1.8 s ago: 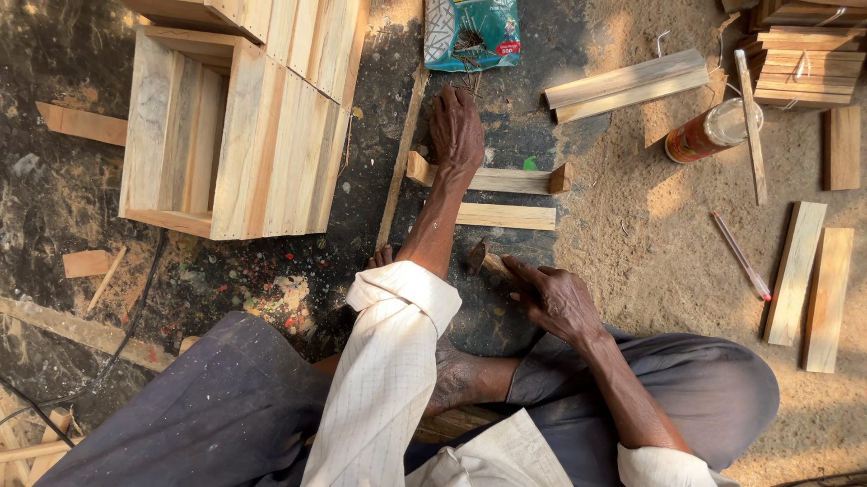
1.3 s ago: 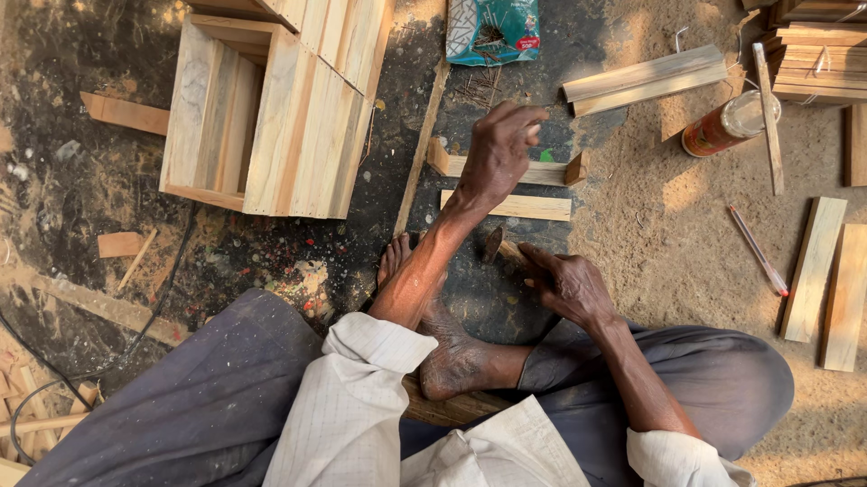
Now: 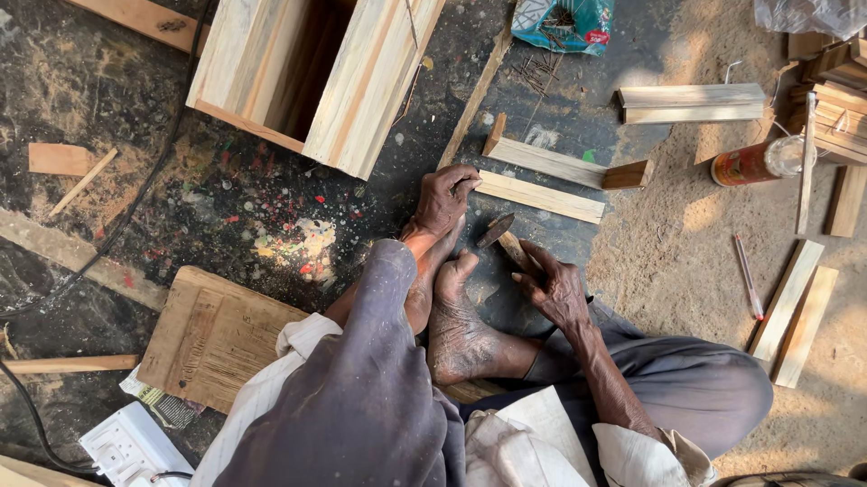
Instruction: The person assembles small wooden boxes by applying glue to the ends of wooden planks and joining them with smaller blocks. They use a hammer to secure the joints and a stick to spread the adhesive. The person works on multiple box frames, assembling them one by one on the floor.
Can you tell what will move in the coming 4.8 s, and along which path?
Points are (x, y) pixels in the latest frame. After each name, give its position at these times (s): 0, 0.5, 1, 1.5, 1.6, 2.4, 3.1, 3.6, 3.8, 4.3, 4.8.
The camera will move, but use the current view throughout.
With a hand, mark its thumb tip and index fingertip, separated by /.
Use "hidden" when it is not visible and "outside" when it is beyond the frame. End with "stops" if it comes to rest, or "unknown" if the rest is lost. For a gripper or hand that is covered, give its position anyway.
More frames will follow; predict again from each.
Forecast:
hammer with wooden handle: (515, 249) (515, 250) (515, 250) (522, 231) (521, 213) (509, 199) (510, 197) (510, 198) (504, 197) (529, 264) (546, 286)
left hand: (474, 180)/(474, 174) (473, 177)/(475, 173) (477, 178)/(477, 172) (478, 183)/(482, 167) (477, 183)/(479, 164) (476, 184)/(477, 164) (481, 182)/(477, 161) (479, 182)/(476, 164) (476, 183)/(476, 169) (462, 188)/(462, 175) (453, 201)/(450, 173)
right hand: (519, 278)/(525, 242) (518, 276)/(523, 239) (516, 276)/(525, 239) (527, 256)/(546, 216) (526, 239)/(537, 205) (520, 225)/(520, 198) (523, 227)/(519, 198) (521, 229)/(519, 201) (521, 229)/(516, 202) (530, 288)/(538, 251) (735, 215)/(800, 175)

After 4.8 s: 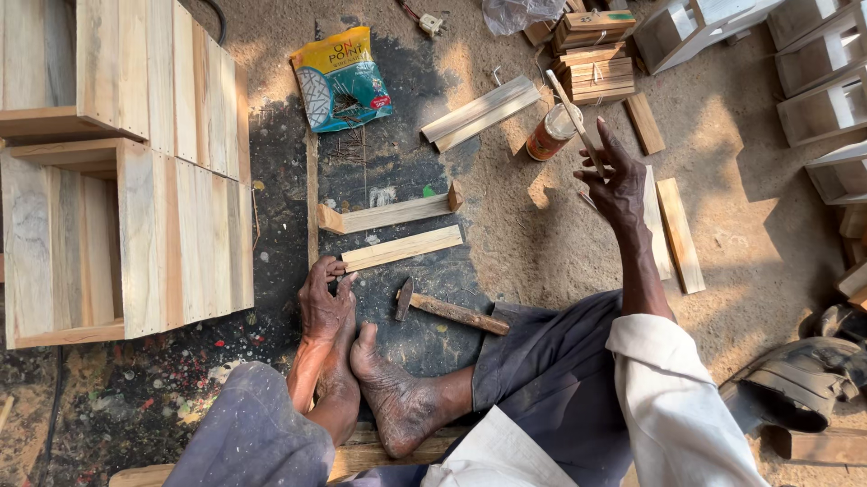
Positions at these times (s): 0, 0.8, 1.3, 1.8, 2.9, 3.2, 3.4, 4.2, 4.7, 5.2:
thin wooden glue stick: (574, 119) (594, 132) (584, 130) (636, 125) (587, 129) (619, 125) (644, 130) (633, 141) stops
right hand: (576, 173)/(598, 121) (597, 133)/(599, 133) (576, 129)/(580, 132) (663, 114)/(656, 125) (577, 127)/(582, 130) (641, 116)/(635, 126) (687, 123)/(675, 134) (677, 144)/(661, 148) (680, 146)/(666, 152) (676, 151)/(662, 156)

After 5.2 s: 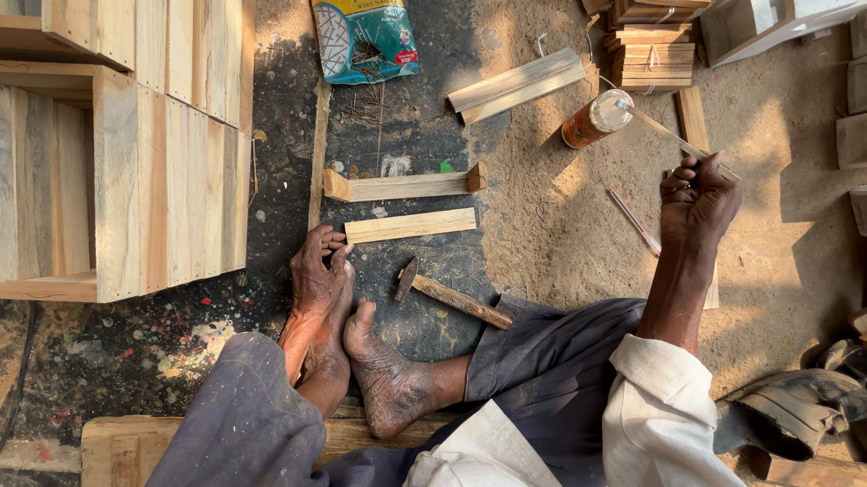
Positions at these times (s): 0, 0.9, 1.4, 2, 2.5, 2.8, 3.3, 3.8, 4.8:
thin wooden glue stick: (679, 141) (677, 147) (676, 141) (452, 198) (423, 173) (425, 175) (427, 172) (422, 171) (528, 175)
left hand: (347, 248)/(332, 227) (348, 249)/(332, 226) (351, 246)/(334, 225) (370, 212)/(329, 168) (372, 187)/(353, 158) stops
right hand: (719, 156)/(703, 160) (713, 161)/(703, 167) (712, 160)/(696, 169) (495, 201)/(488, 195) (467, 169)/(455, 170) (466, 172)/(454, 175) (462, 168)/(452, 168) (462, 170)/(452, 170) (568, 188)/(558, 184)

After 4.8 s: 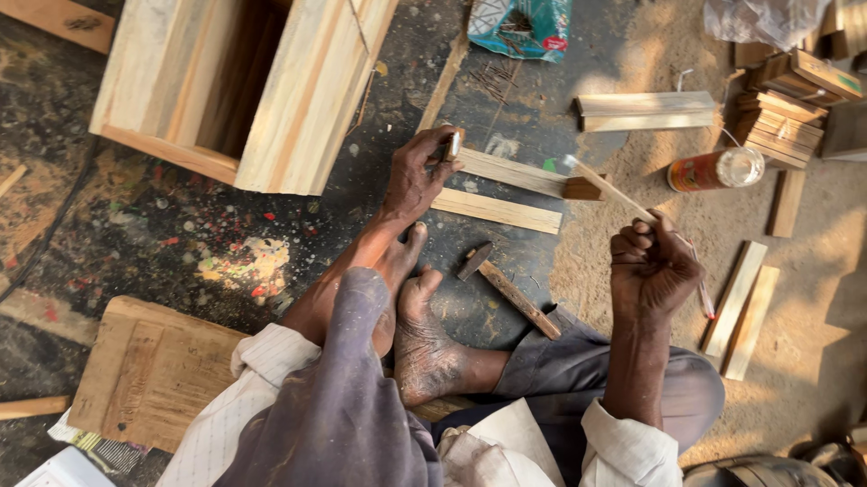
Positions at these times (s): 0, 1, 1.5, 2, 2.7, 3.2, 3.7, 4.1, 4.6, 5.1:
thin wooden glue stick: (627, 202) (645, 241) (646, 239) (646, 229) (647, 237) (651, 225) (645, 240) (583, 210) (515, 186) (518, 177)
right hand: (664, 227)/(655, 220) (675, 272)/(674, 256) (674, 270)/(674, 257) (677, 263)/(677, 250) (680, 273)/(679, 259) (680, 261)/(682, 248) (681, 277)/(681, 264) (620, 235)/(619, 229) (548, 208)/(541, 196) (548, 204)/(544, 192)

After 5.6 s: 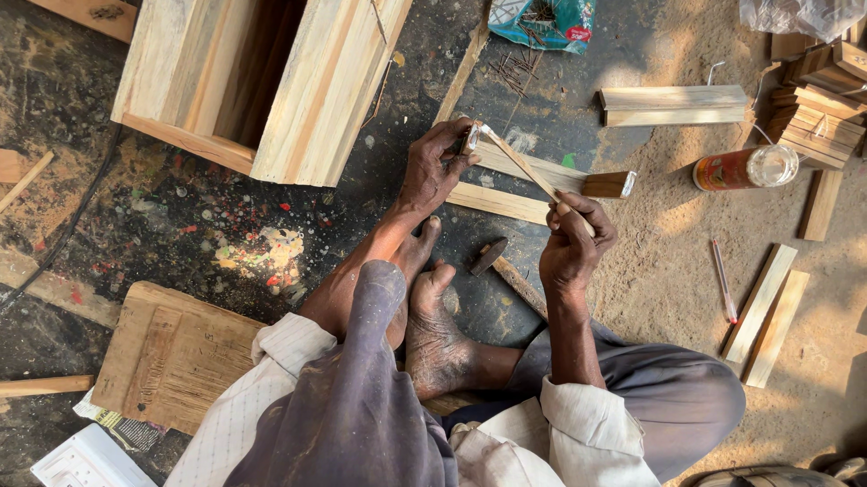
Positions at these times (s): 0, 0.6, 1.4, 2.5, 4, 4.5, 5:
hammer with wooden handle: (518, 284) (518, 284) (518, 284) (518, 284) (585, 238) (590, 236) (618, 241)
thin wooden glue stick: (535, 177) (521, 193) (802, 184) (780, 192) stops
left hand: (478, 156)/(477, 123) (474, 152)/(474, 122) (453, 160)/(455, 127) (424, 181)/(419, 165) (535, 191)/(563, 181) (538, 192)/(568, 181) (520, 203)/(544, 180)
right hand: (567, 211)/(563, 199) (551, 220)/(544, 209) (791, 221)/(802, 208) (583, 239)/(587, 221) (569, 249)/(594, 230) (569, 246)/(599, 227) (591, 253)/(632, 221)

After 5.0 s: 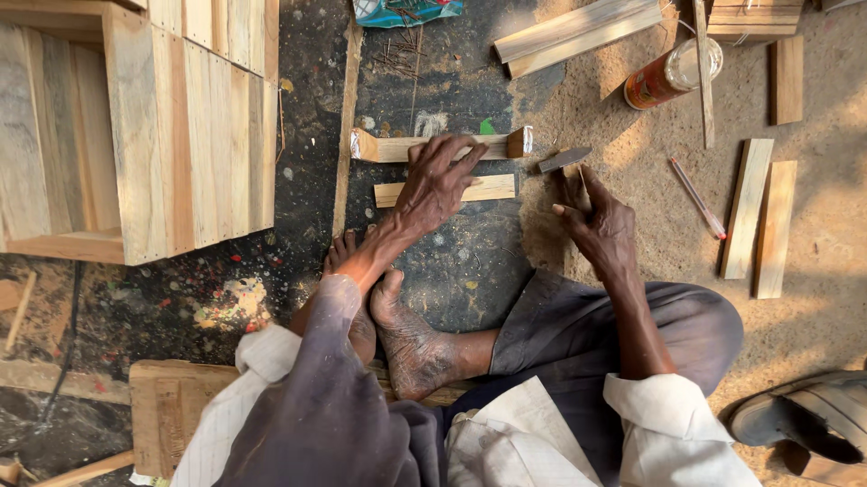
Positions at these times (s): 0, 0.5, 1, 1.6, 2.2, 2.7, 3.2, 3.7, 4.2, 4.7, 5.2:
hammer with wooden handle: (574, 187) (565, 181) (554, 175) (554, 178) (591, 218) stops
pale wooden plank: (447, 191) (435, 190) (424, 139) (434, 143) (434, 145) (428, 146) (428, 145) (430, 146) (429, 146) (430, 146) (435, 140)
left hand: (471, 176)/(484, 147) (425, 204)/(452, 182) (389, 154)/(429, 122) (404, 149)/(437, 122) (490, 172)/(495, 118) (481, 168)/(488, 126) (481, 164)/(487, 125) (483, 165)/(491, 124) (485, 165)/(491, 126) (493, 165)/(503, 122) (524, 163)/(525, 115)
right hand: (554, 206)/(588, 159) (542, 204)/(570, 164) (528, 199)/(552, 163) (525, 196)/(549, 168) (489, 165)/(503, 114) (486, 168)/(490, 126) (481, 168)/(490, 126) (485, 168)/(491, 126) (485, 167)/(491, 126) (515, 189)/(508, 140) (547, 187)/(565, 143)

